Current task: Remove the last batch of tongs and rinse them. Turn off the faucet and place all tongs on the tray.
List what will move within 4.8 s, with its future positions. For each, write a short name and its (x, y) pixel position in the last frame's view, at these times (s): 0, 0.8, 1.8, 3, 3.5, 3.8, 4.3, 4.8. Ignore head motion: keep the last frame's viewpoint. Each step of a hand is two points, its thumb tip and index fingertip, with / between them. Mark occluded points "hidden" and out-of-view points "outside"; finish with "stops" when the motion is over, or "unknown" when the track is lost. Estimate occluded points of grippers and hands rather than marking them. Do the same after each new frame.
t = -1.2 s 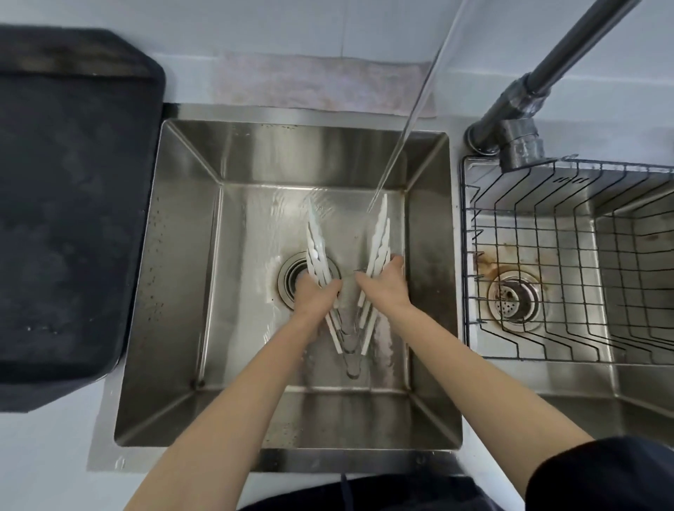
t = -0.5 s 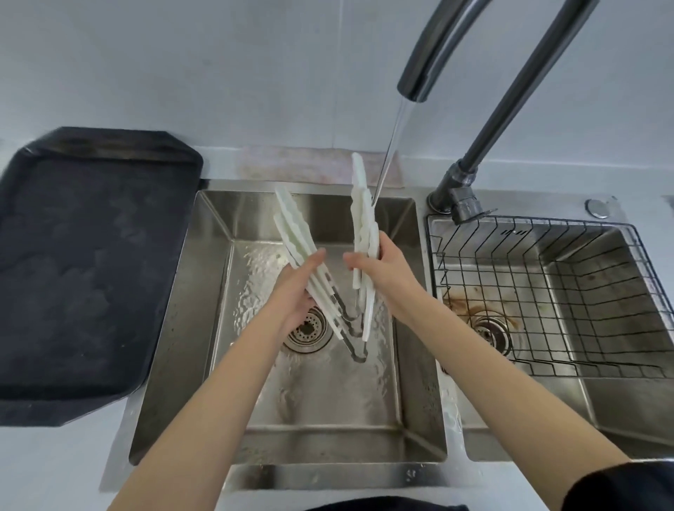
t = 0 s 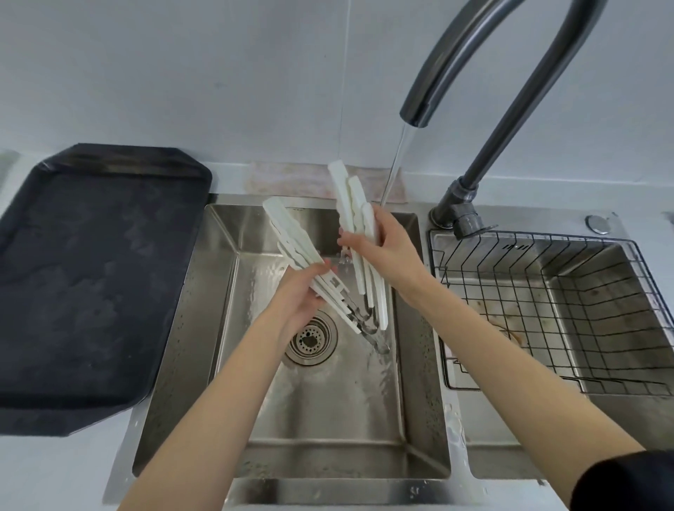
bunch of white tongs: (342, 258) (388, 280) (397, 267) (359, 287) (356, 291) (364, 305) (371, 298) (343, 312)
left hand: (333, 269)/(333, 261) (371, 219)/(371, 220) (404, 185)/(387, 173) (334, 252)/(329, 238) (331, 253)/(326, 239) (343, 266)/(336, 252) (355, 284)/(347, 269) (329, 299)/(324, 291)
right hand: (342, 231)/(350, 215) (427, 227)/(414, 242) (432, 235)/(421, 236) (482, 225)/(473, 234) (471, 210)/(459, 215) (368, 291)/(377, 279) (384, 284)/(388, 281) (357, 309)/(365, 304)

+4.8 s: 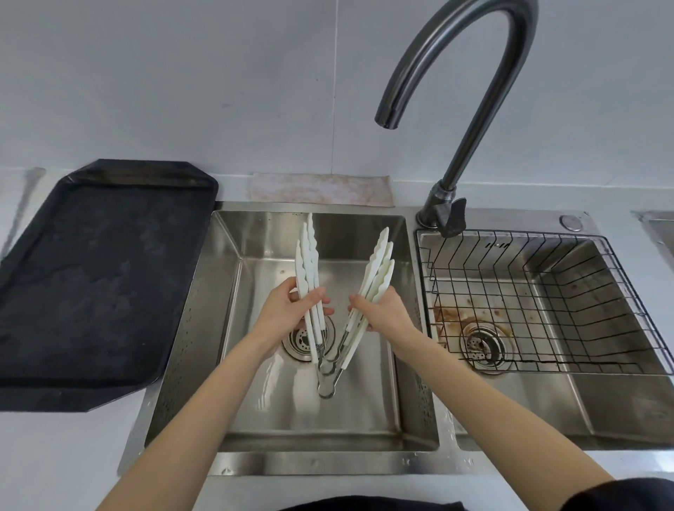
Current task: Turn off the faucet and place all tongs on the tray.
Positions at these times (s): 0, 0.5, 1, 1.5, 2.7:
bunch of white tongs: (337, 300) (231, 272) (151, 247) (153, 242) (145, 234)
left hand: (323, 287)/(319, 281) (205, 253)/(206, 249) (133, 233)/(127, 222) (134, 225)/(131, 225) (140, 234)/(121, 208)
right hand: (349, 298)/(357, 295) (237, 258)/(276, 250) (169, 241)/(201, 229) (175, 225)/(197, 223) (161, 238)/(171, 199)

